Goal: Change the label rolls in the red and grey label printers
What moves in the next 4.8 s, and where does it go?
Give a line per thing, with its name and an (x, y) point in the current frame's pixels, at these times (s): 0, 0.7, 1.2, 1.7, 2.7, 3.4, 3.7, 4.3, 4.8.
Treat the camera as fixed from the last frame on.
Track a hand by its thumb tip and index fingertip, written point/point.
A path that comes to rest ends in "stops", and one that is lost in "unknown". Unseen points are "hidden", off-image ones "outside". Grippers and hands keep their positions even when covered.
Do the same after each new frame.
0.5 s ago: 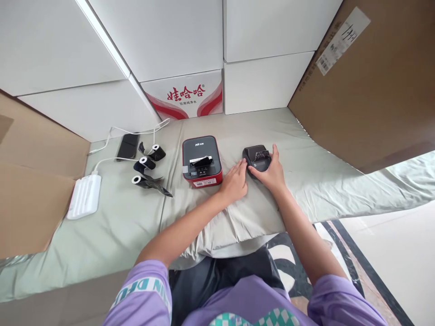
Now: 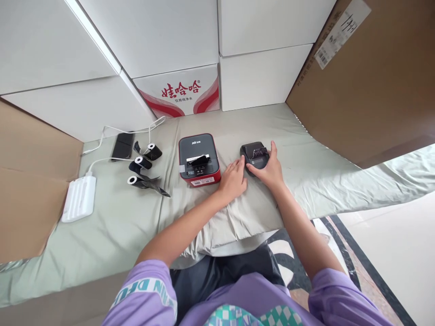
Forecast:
thin black label roll: hidden hidden (256, 151) (256, 151) (257, 136) (242, 129) (100, 194) (129, 207) (129, 207)
black label roll with white core: (154, 151) (154, 151) (154, 151) (154, 151) (154, 151) (154, 151) (154, 151) (134, 147) (112, 142)
left hand: (243, 178)/(243, 158) (240, 174)/(241, 157) (239, 174)/(241, 159) (239, 174)/(242, 159) (240, 174)/(244, 163) (242, 174)/(245, 165) (242, 174)/(244, 164) (242, 174)/(245, 169) (242, 173)/(244, 168)
right hand: (247, 165)/(272, 140) (248, 164)/(268, 143) (263, 152)/(265, 138) (265, 135)/(264, 124) (260, 142)/(257, 135) (243, 135)/(243, 122) (118, 200)/(92, 209) (128, 157)/(122, 151) (116, 142)/(114, 141)

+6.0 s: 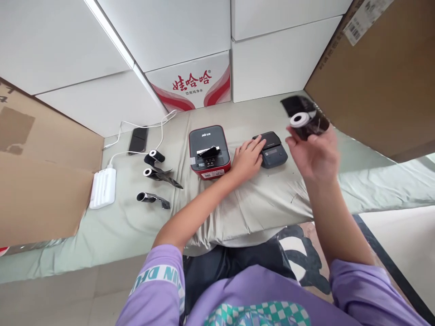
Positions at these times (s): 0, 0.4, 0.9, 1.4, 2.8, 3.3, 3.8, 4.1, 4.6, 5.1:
red label printer: (209, 151) (209, 151) (209, 151) (209, 151) (209, 151) (209, 151) (209, 151) (209, 151) (209, 151) (197, 150)
black label roll with white core: (306, 122) (288, 118) (266, 134) (264, 134) hidden hidden hidden hidden hidden hidden
left hand: (259, 155)/(266, 141) (259, 128)/(254, 130) (249, 135)/(249, 142) (249, 136)/(250, 141) (264, 142)/(265, 132) (266, 143)/(266, 131) (253, 116)/(259, 104) (193, 149)/(186, 151) (201, 164)/(189, 167) (155, 156)/(151, 164)
right hand: (301, 134)/(306, 124) (285, 128)/(295, 119) (273, 143)/(273, 138) (270, 141)/(269, 137) (270, 141)/(268, 130) (271, 141)/(268, 128) (282, 130)/(279, 126) (288, 127)/(286, 122) (276, 131)/(272, 132) unknown

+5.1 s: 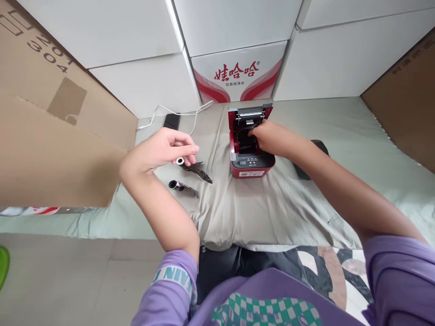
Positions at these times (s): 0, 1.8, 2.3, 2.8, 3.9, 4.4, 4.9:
black label roll with white core: hidden (188, 144) (177, 123) (200, 115) (227, 105) (256, 144) (245, 143)
left hand: (202, 149)/(196, 157) (189, 153)/(190, 142) (178, 120)/(174, 129) unknown

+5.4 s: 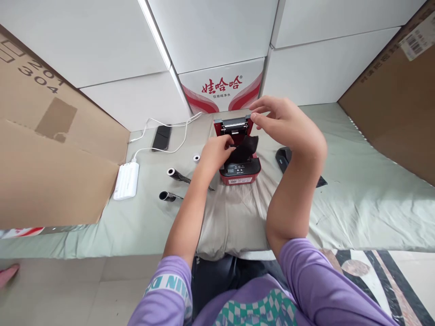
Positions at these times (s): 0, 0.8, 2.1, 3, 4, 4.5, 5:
grey label printer: (283, 159) (283, 159) (283, 159) (283, 159) (283, 159) (310, 172) (306, 168)
left hand: (233, 149)/(235, 148) (232, 152)/(236, 150) (242, 142)/(249, 142) (227, 157)/(225, 137) (187, 131)/(179, 134) unknown
right hand: (249, 119)/(247, 114) (245, 119)/(242, 116) (242, 144)/(238, 131) (240, 148)/(237, 140) (311, 157)/(310, 154) (308, 156)/(305, 152) (316, 153)/(305, 153)

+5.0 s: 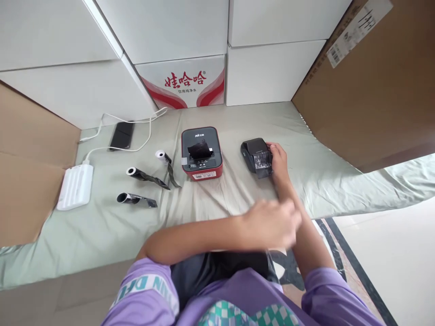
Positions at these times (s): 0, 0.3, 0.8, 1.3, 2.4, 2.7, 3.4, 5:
black label roll with white core: hidden hidden hidden hidden (260, 148) (260, 148) (258, 144) (167, 176)
left hand: (280, 205)/(277, 201) (259, 179)/(255, 167) (250, 181)/(252, 176) (247, 179)/(249, 182) (243, 174)/(246, 178) (244, 174)/(245, 178) (245, 172)/(247, 175) (257, 178)/(261, 178)
right hand: (271, 144)/(264, 145) (274, 142)/(264, 145) (275, 143)/(264, 145) (274, 144)/(265, 143) (275, 141)/(264, 139) (273, 134)/(266, 132) (255, 152)/(254, 145) (166, 182)/(141, 185)

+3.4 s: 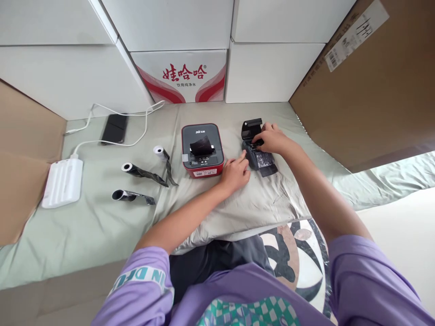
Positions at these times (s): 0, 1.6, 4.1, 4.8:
black label roll with white core: (258, 143) (169, 174) (158, 192) (158, 192)
black label roll with long tail: (132, 169) (132, 169) (258, 165) (261, 140)
left hand: (245, 170)/(246, 173) (256, 176)/(260, 176) unknown
right hand: (253, 151)/(253, 144) (170, 179)/(143, 182) (252, 171)/(253, 165) (262, 147)/(256, 138)

